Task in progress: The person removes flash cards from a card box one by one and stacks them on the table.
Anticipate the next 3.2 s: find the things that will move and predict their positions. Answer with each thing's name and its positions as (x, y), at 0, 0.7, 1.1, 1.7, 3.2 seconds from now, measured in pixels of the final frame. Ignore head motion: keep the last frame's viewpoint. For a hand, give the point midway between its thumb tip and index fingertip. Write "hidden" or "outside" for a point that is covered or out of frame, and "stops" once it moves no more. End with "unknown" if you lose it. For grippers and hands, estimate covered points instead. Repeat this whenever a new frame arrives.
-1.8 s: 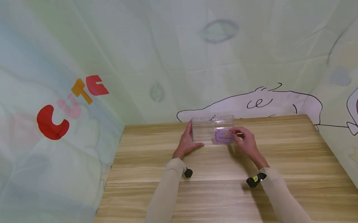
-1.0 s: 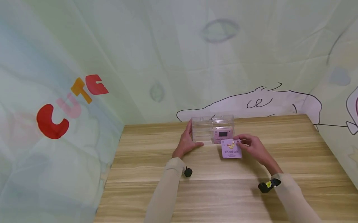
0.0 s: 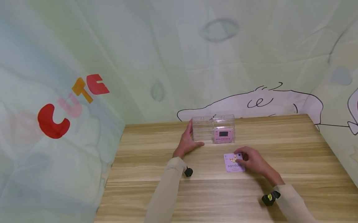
right hand: (228, 157) (227, 157) (227, 157) (227, 155) (223, 135)

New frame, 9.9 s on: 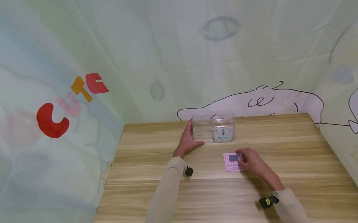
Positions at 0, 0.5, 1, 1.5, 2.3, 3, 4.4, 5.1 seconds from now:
right hand: (229, 156) (229, 156) (229, 157) (229, 156) (228, 145) (225, 135) stops

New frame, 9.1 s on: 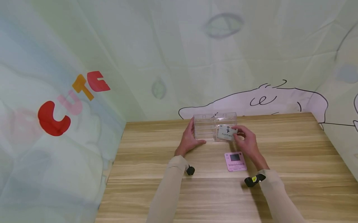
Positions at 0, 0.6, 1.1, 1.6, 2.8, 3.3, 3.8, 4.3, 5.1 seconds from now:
pale blue father flash card: (227, 133) (229, 135) (232, 144) (235, 155) (236, 161) stops
right hand: (225, 131) (226, 131) (228, 138) (230, 147) (229, 154) (227, 155) (227, 155) (227, 155) (229, 146)

